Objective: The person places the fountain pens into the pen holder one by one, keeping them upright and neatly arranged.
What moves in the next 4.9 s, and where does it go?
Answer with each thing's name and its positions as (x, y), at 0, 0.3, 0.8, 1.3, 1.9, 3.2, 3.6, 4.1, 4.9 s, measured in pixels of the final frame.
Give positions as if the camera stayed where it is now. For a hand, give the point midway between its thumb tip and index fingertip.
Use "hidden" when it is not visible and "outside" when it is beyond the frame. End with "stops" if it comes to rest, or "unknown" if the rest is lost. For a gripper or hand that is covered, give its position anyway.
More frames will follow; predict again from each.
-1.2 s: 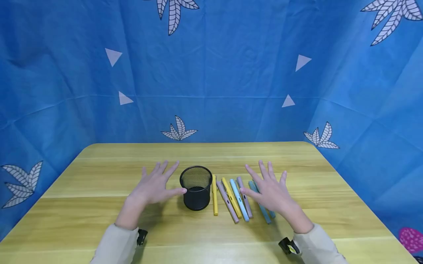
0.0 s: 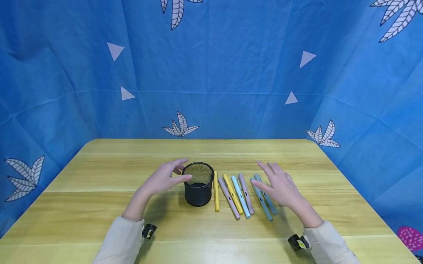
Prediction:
right hand: (256, 170) (259, 170) (261, 171) (261, 172) (264, 178) (260, 180) stops

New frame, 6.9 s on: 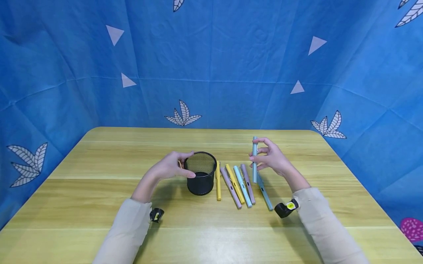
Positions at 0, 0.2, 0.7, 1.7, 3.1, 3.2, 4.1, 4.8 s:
gray-teal fountain pen: (255, 159) (251, 156) (243, 150) (227, 145) (208, 152) (208, 152) (206, 158) (203, 165)
right hand: (252, 149) (249, 146) (244, 140) (230, 134) (214, 138) (213, 139) (208, 144) (203, 150)

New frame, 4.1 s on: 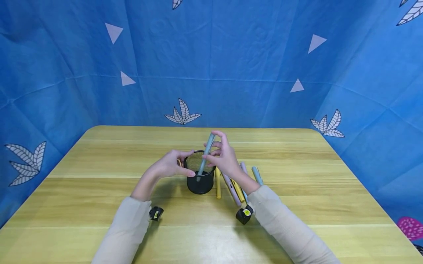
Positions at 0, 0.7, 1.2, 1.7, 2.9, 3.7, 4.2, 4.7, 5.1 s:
gray-teal fountain pen: (206, 157) (202, 164) (202, 169) stops
right hand: (208, 143) (203, 149) (201, 154) (201, 154) (205, 150) (212, 151) (219, 152) (228, 156) (234, 159)

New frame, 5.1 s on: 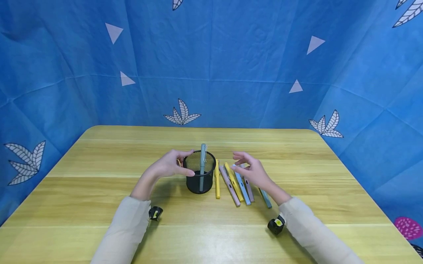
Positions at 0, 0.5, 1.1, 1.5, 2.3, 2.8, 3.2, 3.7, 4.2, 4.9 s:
right hand: (234, 159) (240, 161) (248, 163) (253, 165) (257, 170) (256, 173) (254, 175) (254, 176) (255, 176) (259, 169)

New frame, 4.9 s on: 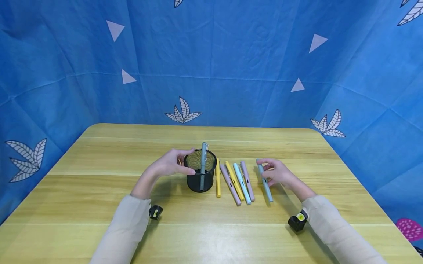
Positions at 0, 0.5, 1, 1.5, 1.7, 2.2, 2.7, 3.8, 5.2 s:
gray-teal fountain pen: (265, 182) (262, 173) (257, 164) (251, 158) (249, 156) (240, 149) (232, 146) (214, 147) (206, 153)
right hand: (260, 168) (260, 160) (256, 153) (253, 148) (251, 145) (244, 141) (237, 138) (224, 135) (209, 141)

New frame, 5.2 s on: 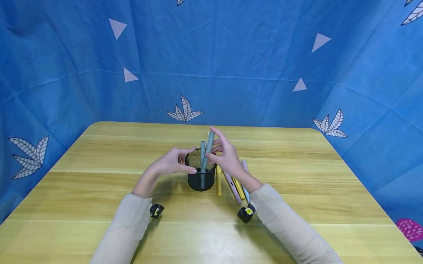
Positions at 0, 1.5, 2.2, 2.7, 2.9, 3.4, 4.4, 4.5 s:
gray-teal fountain pen: (208, 153) (205, 166) stops
right hand: (210, 140) (208, 150) (212, 149) (219, 149) (222, 150) (230, 152) (243, 156) (244, 156)

